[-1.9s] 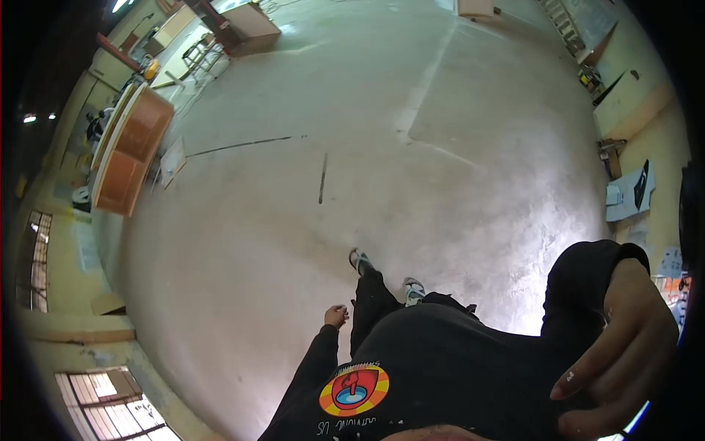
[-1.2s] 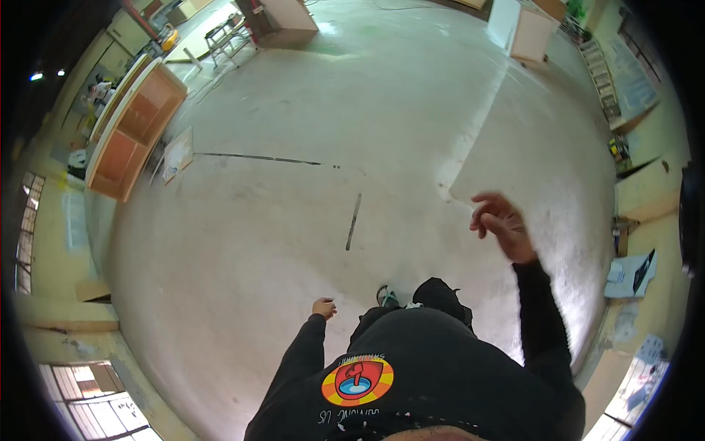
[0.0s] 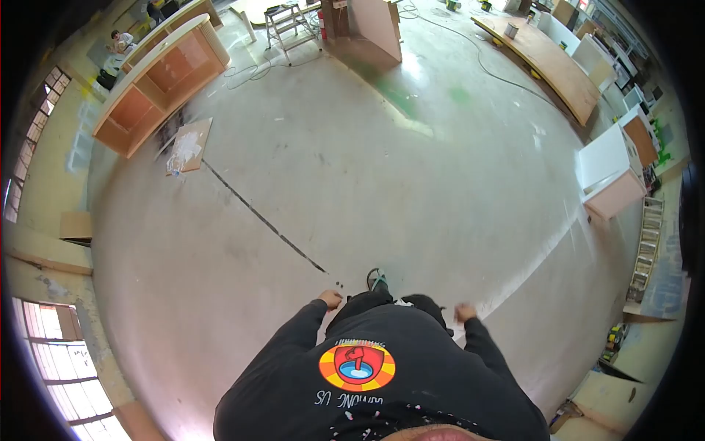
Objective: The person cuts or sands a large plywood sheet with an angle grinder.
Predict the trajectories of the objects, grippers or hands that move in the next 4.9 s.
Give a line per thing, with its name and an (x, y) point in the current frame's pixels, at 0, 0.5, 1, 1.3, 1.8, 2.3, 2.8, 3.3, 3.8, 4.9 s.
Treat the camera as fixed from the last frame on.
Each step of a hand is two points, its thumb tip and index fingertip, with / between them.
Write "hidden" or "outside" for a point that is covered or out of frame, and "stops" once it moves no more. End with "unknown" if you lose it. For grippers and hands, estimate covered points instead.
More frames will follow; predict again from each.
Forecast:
left hand: (340, 300)/(342, 300) (327, 233)/(327, 235) (308, 182)/(308, 186) (278, 137)/(280, 138) (251, 102)/(253, 106) (224, 95)/(226, 97) (207, 50)/(208, 51) (226, 30)/(227, 32) (252, 5)/(254, 6) outside
right hand: (453, 309)/(454, 311) (451, 236)/(452, 237) (377, 71)/(376, 74) (367, 98)/(369, 101) (330, 73)/(332, 75) (257, 35)/(259, 37) (266, 39)/(267, 42) (262, 2)/(264, 4) (267, 9)/(268, 11) (311, 12)/(310, 14)

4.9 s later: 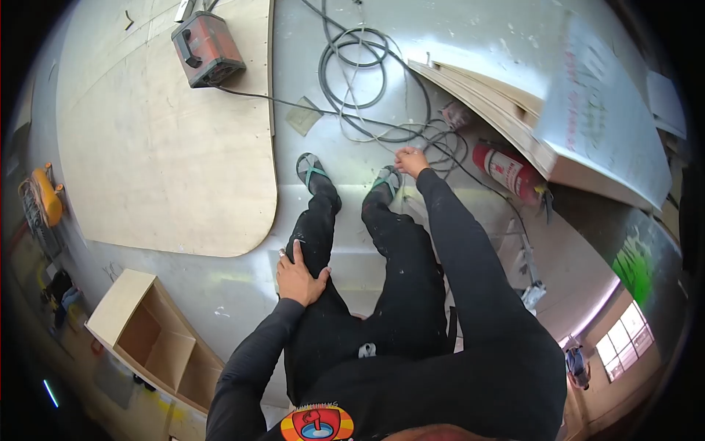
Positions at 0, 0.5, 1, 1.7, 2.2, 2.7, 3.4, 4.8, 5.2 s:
thin beige extension cord: (350, 99) (346, 87) (340, 110) (379, 281) (319, 265) hidden (203, 385) hidden outside
left hand: (327, 270)/(293, 241) (299, 239)/(275, 211) (300, 235)/(279, 212) (356, 253)/(366, 238) (171, 152)/(189, 133) unknown
right hand: (396, 151)/(394, 152) (337, 104)/(362, 101) (340, 132)/(344, 136) (374, 315)/(373, 296) (400, 316)/(407, 314) (150, 387)/(122, 345) (325, 337)/(321, 324) (407, 378)/(404, 375) outside

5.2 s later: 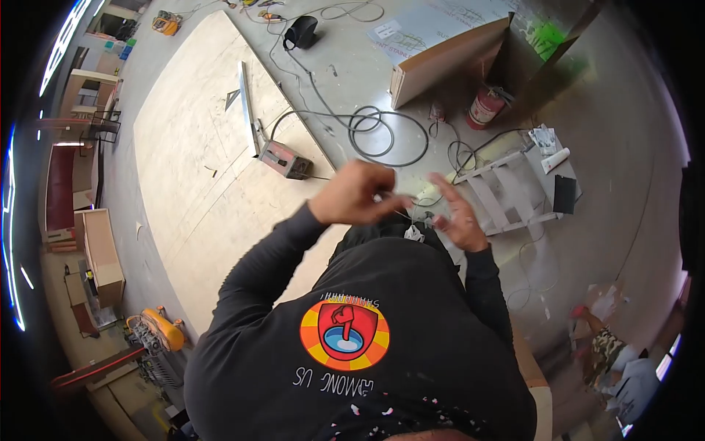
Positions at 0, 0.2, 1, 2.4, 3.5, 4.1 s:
orange angle grinder with black cord: (269, 15) (269, 15) (269, 15) (272, 37) (259, 53) (261, 41)
thin beige extension cord: (416, 203) (407, 207) (480, 167) (470, 233) (466, 163) (466, 163)
left hand: (402, 207)/(381, 194) (390, 220)/(370, 200) (333, 157)/(323, 159) (384, 133)/(379, 135) (311, 128)/(316, 129) (290, 79)/(298, 82)
right hand: (433, 218)/(436, 179) (427, 217)/(434, 216) (569, 236)/(566, 239) (491, 280)/(475, 259) (305, 72)/(305, 78) (263, 73)/(266, 88)

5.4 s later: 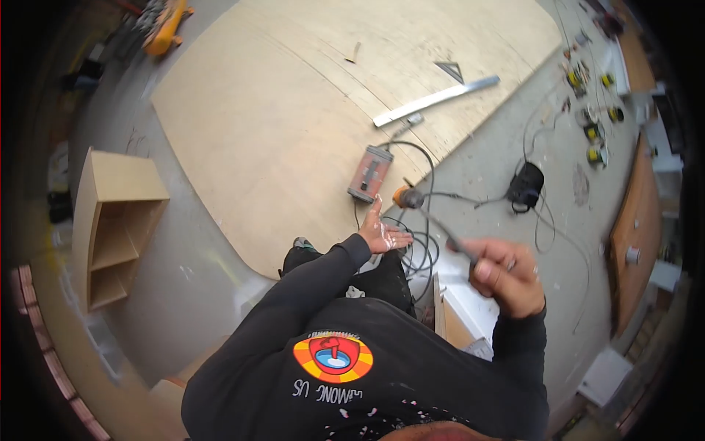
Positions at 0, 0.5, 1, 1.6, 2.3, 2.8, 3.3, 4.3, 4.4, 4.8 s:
orange angle grinder with black cord: (408, 197) (248, 219) (119, 233) (104, 99) (150, 30) outside outside outside outside outside
thin beige extension cord: (395, 316) (395, 316) (395, 316) (395, 316) (395, 316) (227, 155) (221, 93) outside outside outside
left hand: (381, 196)/(403, 230) (244, 214)/(256, 215) (120, 251)/(133, 226) (95, 123)/(114, 95) (138, 40)/(161, 30) outside outside outside outside outside
right hand: (480, 266)/(457, 248) (250, 295)/(251, 285) (147, 230)/(160, 228) (239, 151)/(253, 151) (146, 43)/(153, 43) (213, 103)/(220, 110) (226, 20)/(232, 20) (182, 107)/(187, 112) (208, 93)/(211, 98) outside

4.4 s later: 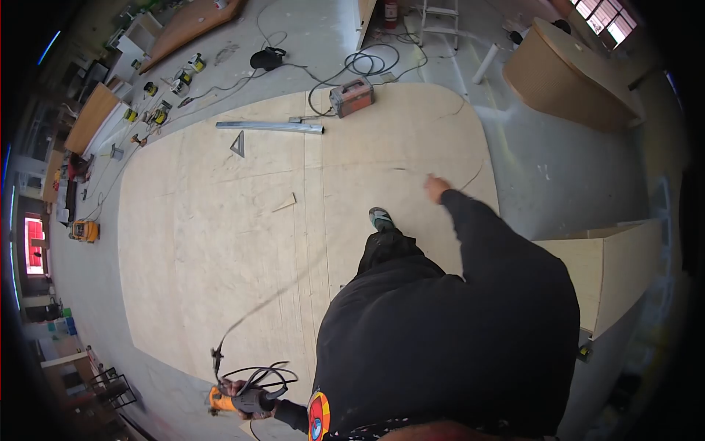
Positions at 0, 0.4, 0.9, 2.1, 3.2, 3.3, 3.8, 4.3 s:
orange angle grinder with black cord: (233, 401) (248, 368) (235, 399) (257, 372) (201, 365) (198, 349) (178, 311) (183, 285)
thin beige extension cord: (319, 260) (291, 237) (302, 294) (305, 313) (248, 330) (242, 336) (233, 251) (228, 272)
left hand: (240, 411)/(224, 382) (261, 380)/(257, 349) (246, 415)/(231, 390) (275, 393)/(269, 358) (218, 373)/(218, 358) (217, 360)/(220, 345) (195, 322)/(203, 310) (197, 293)/(201, 293)
right hand: (428, 188)/(427, 182) (271, 346)/(270, 346) (341, 257)/(344, 247) (289, 312)/(291, 296) (257, 295)/(260, 296) (242, 312)/(246, 313) (207, 300)/(209, 293) (225, 265)/(228, 266)

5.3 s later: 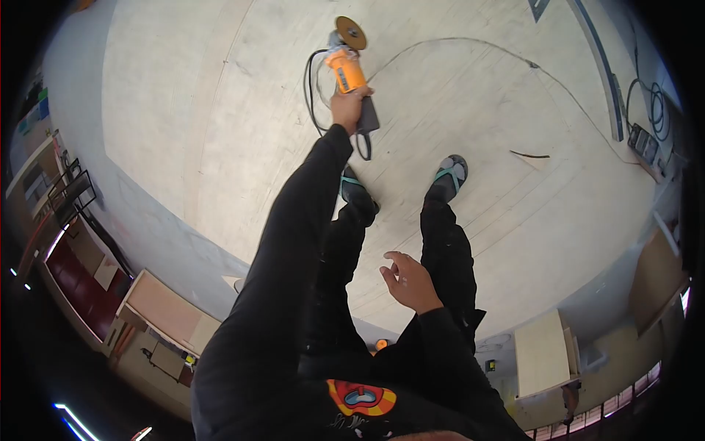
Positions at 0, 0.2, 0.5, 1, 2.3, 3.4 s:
orange angle grinder with black cord: (350, 77) (385, 94) (384, 108) (389, 115) stops
thin beige extension cord: (452, 39) (462, 30) (467, 35) (481, 34) stops
left hand: (370, 91)/(363, 92) (399, 107)/(397, 107) (395, 117)/(400, 119) (381, 195)/(380, 202) (431, 337)/(432, 318) (643, 249)/(635, 246)
right hand: (386, 270)/(390, 257) (390, 272)/(393, 258) (391, 275)/(393, 260) (422, 266)/(423, 253) (523, 337)/(522, 333) (630, 303)/(627, 300)

